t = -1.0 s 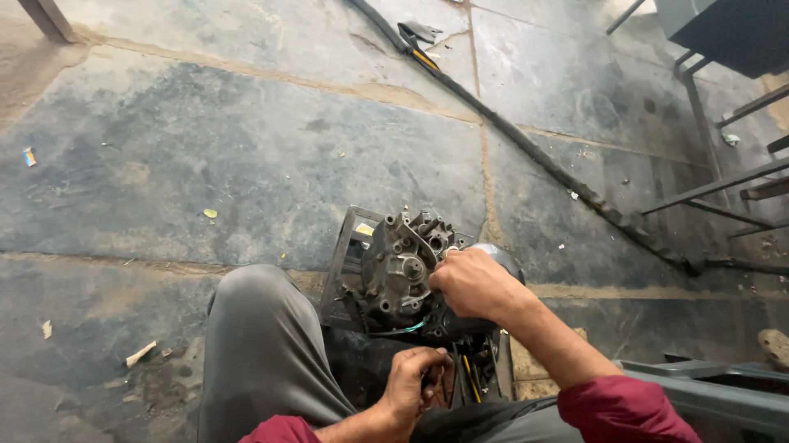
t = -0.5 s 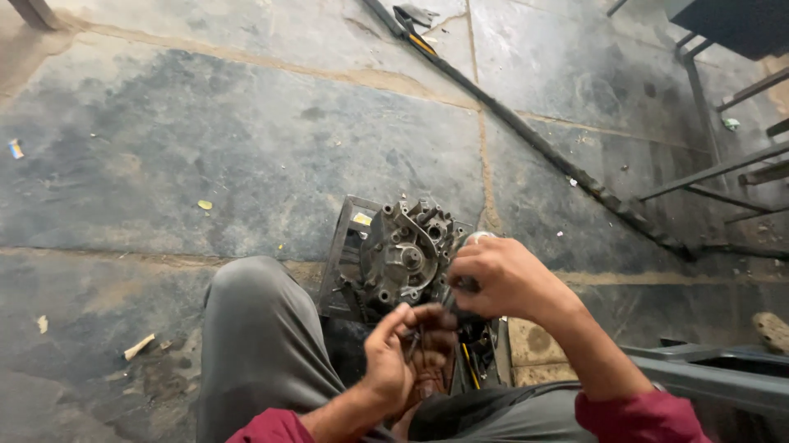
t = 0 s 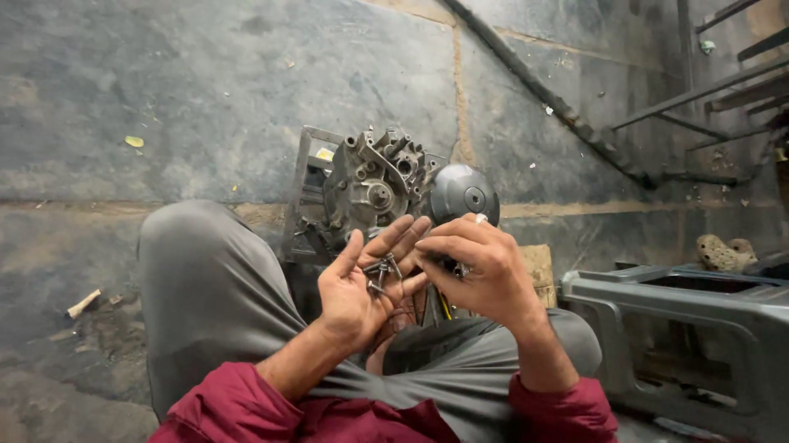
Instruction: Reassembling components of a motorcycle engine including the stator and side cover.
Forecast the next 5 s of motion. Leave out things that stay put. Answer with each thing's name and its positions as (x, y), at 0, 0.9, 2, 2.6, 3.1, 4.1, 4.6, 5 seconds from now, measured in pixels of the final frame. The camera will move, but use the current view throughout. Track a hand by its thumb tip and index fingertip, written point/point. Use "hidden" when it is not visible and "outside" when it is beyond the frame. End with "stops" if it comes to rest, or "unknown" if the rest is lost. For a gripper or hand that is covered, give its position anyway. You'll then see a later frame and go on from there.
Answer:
bunch of metal bolts: (381, 272) (374, 293) (360, 294) (417, 284) (402, 289) (393, 297) (394, 302) (393, 295)
single metal bolt: (419, 255) (397, 198) hidden hidden hidden hidden hidden hidden
single metal bolt: hidden hidden hidden (450, 294) (445, 284) (501, 210) (493, 221) (493, 219)
left hand: (352, 227)/(411, 219) (373, 256)/(388, 281) (358, 258)/(372, 285) (383, 232)/(452, 242) (382, 247)/(426, 269) (403, 267)/(406, 293) (405, 271)/(407, 295) (404, 262)/(401, 288)
right hand: (417, 262)/(419, 247) (402, 195)/(405, 193) (490, 218)/(490, 195) (445, 311)/(457, 296) (446, 291)/(450, 283) (506, 218)/(512, 205) (496, 225)/(503, 204) (497, 225)/(502, 207)

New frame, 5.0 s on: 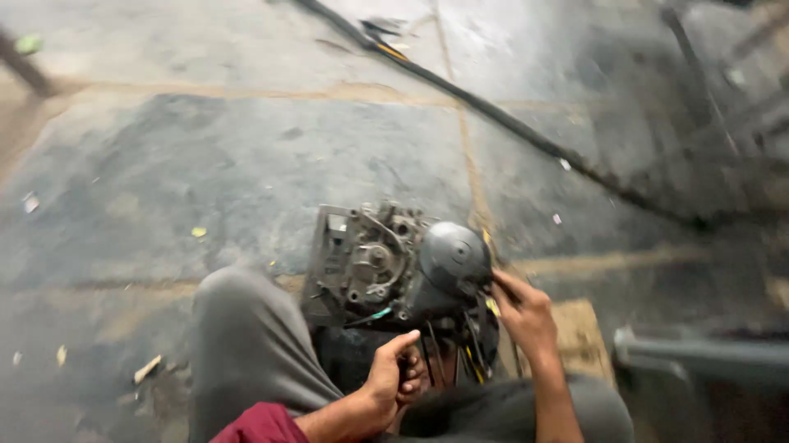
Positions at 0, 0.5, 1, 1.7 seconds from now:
single metal bolt: (489, 283) hidden hidden (503, 270)
left hand: (411, 331)/(411, 358) (428, 324)/(430, 323) (421, 349)/(417, 377) (414, 326)/(415, 352)
right hand: (493, 288)/(496, 271) (435, 256)/(435, 243) (504, 304)/(506, 285) (503, 276)/(510, 261)

